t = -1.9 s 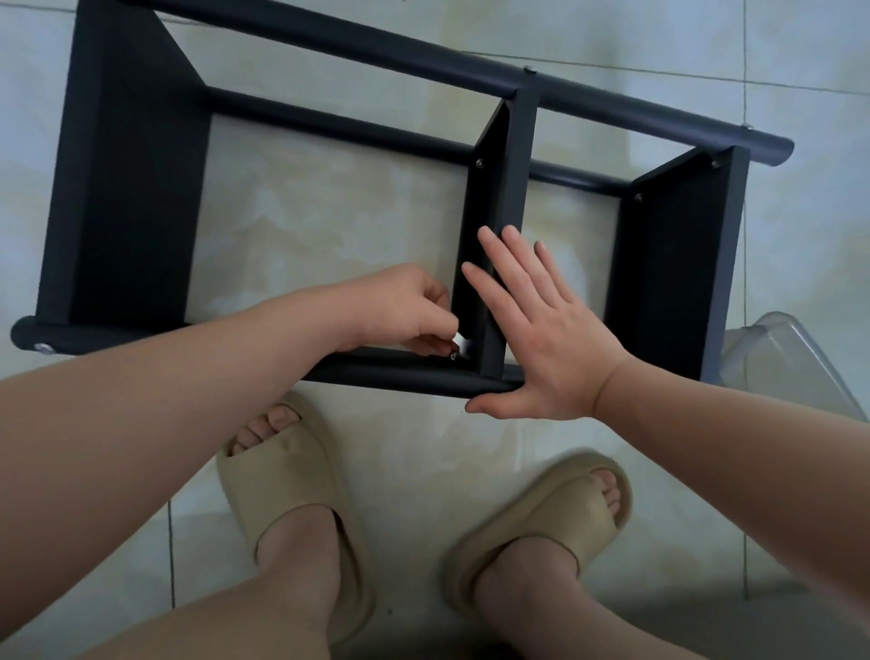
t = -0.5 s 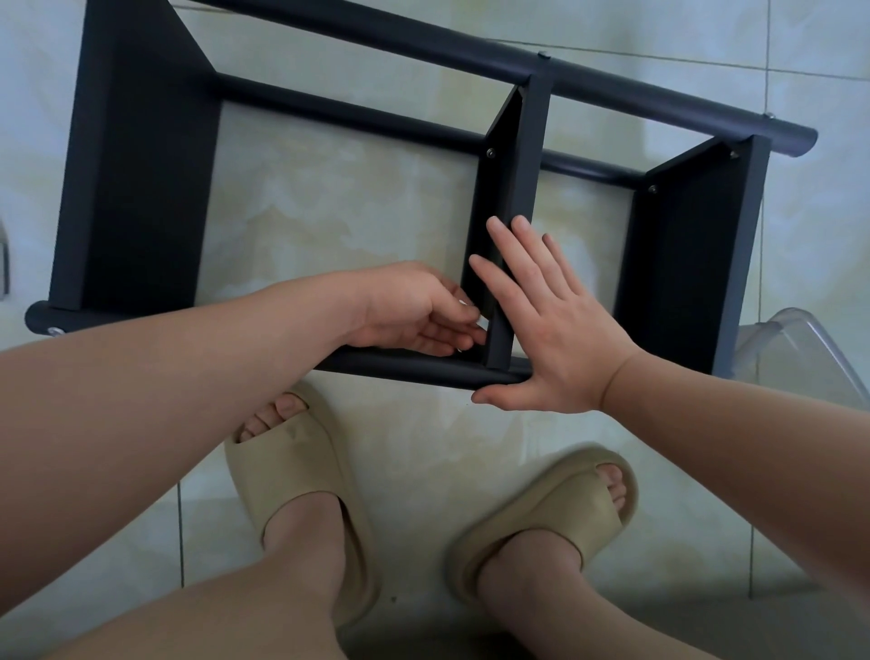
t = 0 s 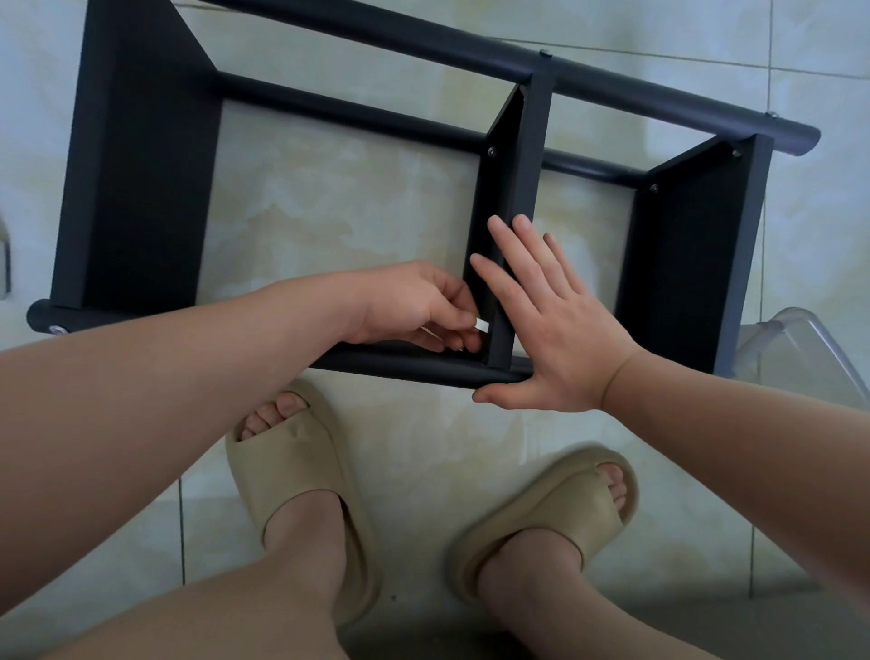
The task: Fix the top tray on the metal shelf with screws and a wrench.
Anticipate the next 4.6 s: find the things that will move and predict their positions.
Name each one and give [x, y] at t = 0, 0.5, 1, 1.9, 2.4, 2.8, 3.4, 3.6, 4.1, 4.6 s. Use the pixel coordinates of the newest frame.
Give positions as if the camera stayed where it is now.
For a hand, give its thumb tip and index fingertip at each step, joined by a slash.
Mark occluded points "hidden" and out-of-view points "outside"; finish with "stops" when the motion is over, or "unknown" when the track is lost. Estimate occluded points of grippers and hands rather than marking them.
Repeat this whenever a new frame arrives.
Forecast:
small silver wrench: [480, 325] [478, 338] [472, 328] [477, 305] [477, 310] [477, 309] [480, 321] [481, 326] [476, 337] [476, 342]
left hand: [472, 324]/[471, 328] [467, 348]/[467, 349] [456, 346]/[461, 343] [487, 313]/[486, 313] [481, 312]/[481, 315] [481, 312]/[482, 315] [475, 320]/[476, 322] [473, 325]/[474, 330] [464, 343]/[471, 345] [463, 353]/[466, 356]

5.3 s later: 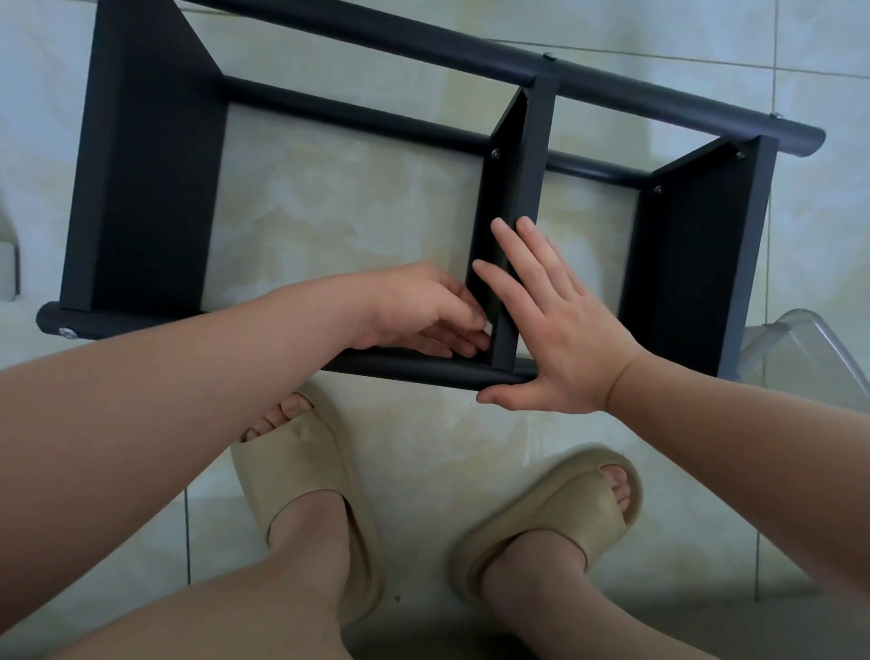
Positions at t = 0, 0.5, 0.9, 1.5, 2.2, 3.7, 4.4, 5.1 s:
small silver wrench: [487, 325] [483, 308] [482, 317] [483, 329] [477, 343] [482, 305] [483, 320] [481, 341]
left hand: [482, 325]/[486, 327] [478, 305]/[480, 307] [483, 318]/[483, 325] [473, 329]/[476, 334] [465, 356]/[468, 357] [485, 311]/[484, 310] [476, 324]/[480, 324] [467, 353]/[475, 349]

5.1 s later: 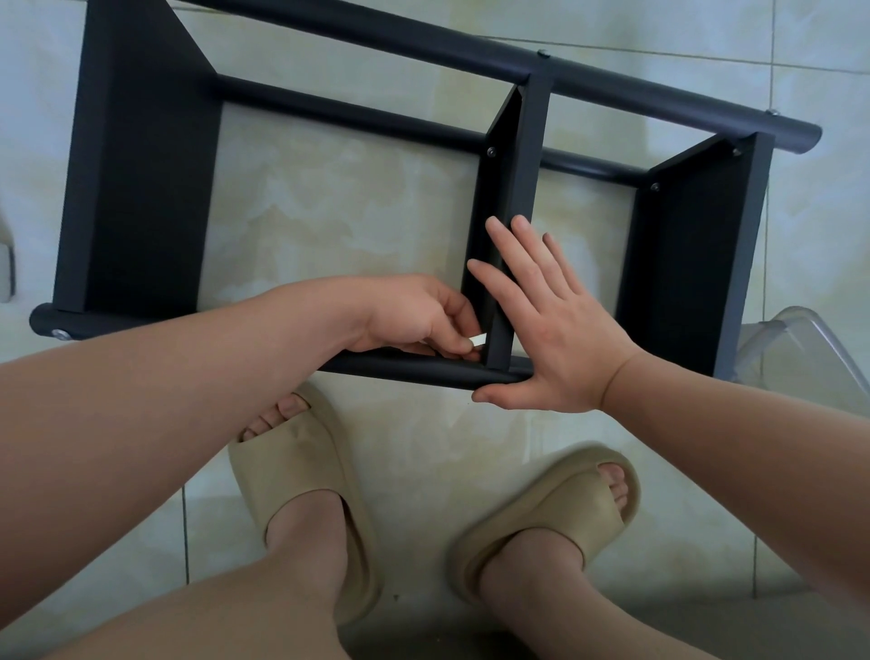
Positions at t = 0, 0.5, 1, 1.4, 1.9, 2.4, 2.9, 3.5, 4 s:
small silver wrench: [477, 340] [473, 330] [481, 320] [479, 304] [476, 310] [479, 319] [480, 325] [476, 339] [454, 330]
left hand: [463, 353]/[470, 348] [462, 343]/[471, 329] [483, 316]/[488, 321] [486, 313]/[481, 310] [481, 316]/[481, 315] [477, 323]/[478, 323] [471, 327]/[478, 328] [463, 355]/[468, 351] [442, 345]/[446, 339]

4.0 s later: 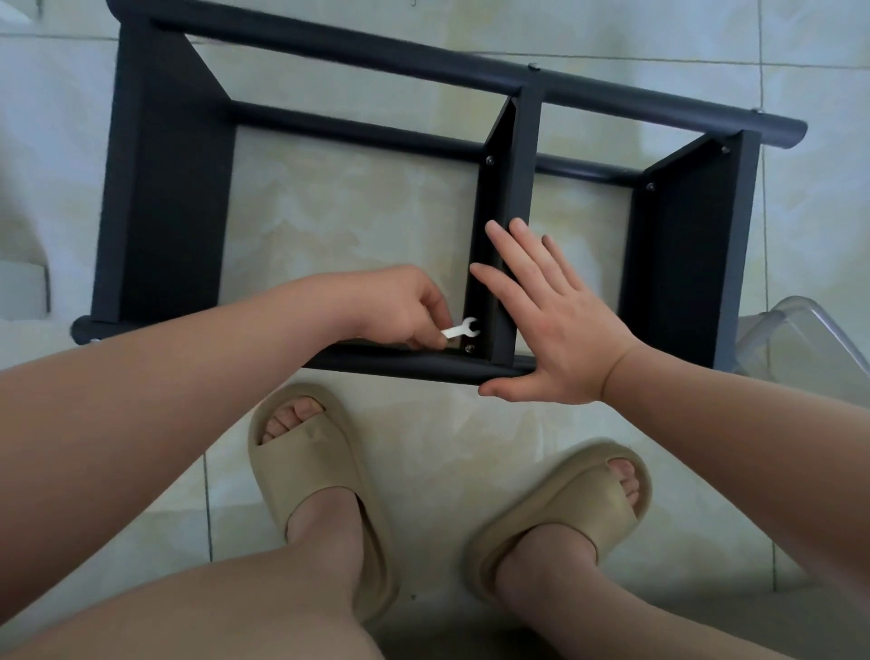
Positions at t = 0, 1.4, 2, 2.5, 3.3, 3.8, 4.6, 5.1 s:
black metal shelf with trays: [500, 199] [526, 256] [528, 311] [529, 437] [524, 410] [521, 400] [527, 401] [539, 402]
small silver wrench: [459, 329] outside [490, 239] [499, 413] [464, 408] [447, 425] [499, 459] [512, 414]
left hand: [448, 344]/[452, 338] outside/[509, 3] [436, 261]/[440, 253] [454, 411]/[441, 450] [448, 414]/[455, 419] [426, 415]/[440, 418] [487, 453]/[474, 454] [526, 394]/[510, 385]
right hand: [473, 379]/[480, 263] [629, 84]/[646, 96] [572, 373]/[608, 330] [558, 520]/[604, 468] [460, 532]/[489, 327] [499, 561]/[490, 335] [484, 532]/[511, 304] [483, 534]/[509, 312]

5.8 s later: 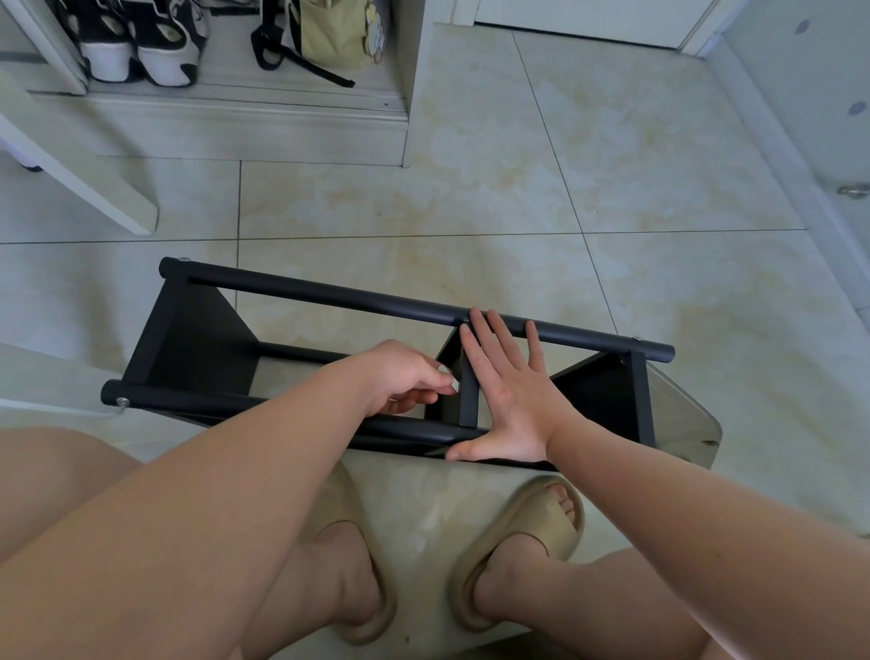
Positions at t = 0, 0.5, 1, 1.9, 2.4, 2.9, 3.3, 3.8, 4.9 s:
small silver wrench: [451, 381] [452, 383] [452, 392] [448, 407] [440, 405] [451, 375] [451, 376] [451, 380] [447, 403]
left hand: [452, 378]/[450, 375] [452, 378]/[450, 377] [446, 380]/[448, 385] [433, 412]/[437, 419] [430, 406]/[439, 402] [458, 379]/[454, 386] [455, 369]/[451, 367] [454, 376]/[452, 377] [436, 404]/[442, 412]

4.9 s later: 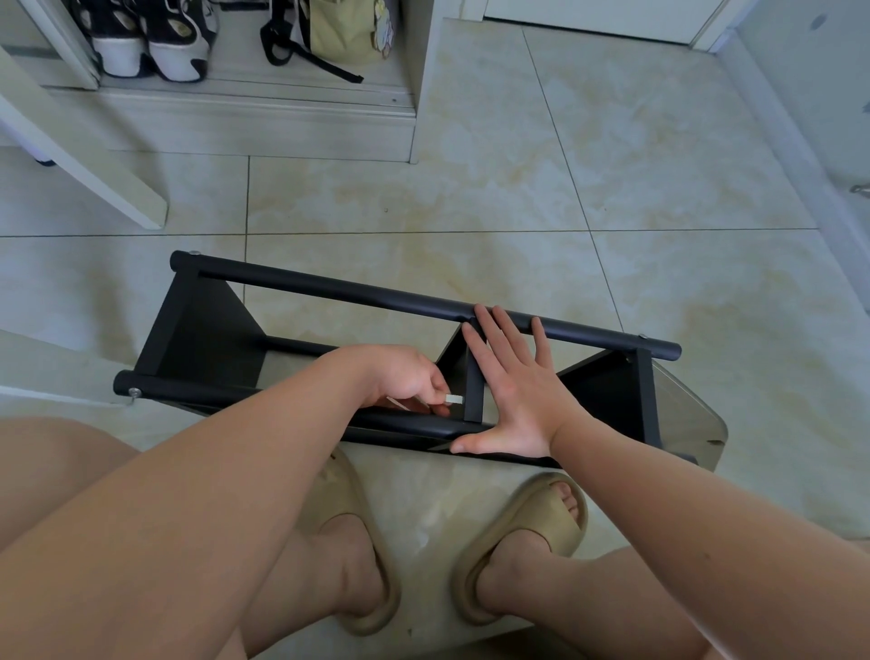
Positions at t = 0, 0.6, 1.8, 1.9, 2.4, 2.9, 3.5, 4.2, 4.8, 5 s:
small silver wrench: [453, 399] [451, 398] [455, 371] [455, 373] [457, 389] [456, 395] [454, 405] [460, 388] [453, 369] [454, 372]
left hand: [441, 400]/[448, 407] [444, 400]/[452, 397] [463, 375]/[459, 375] [463, 374]/[459, 377] [451, 378]/[459, 386] [446, 392]/[456, 398] [440, 409]/[448, 411] [457, 383]/[463, 386] [457, 372]/[455, 369] [458, 373]/[458, 374]

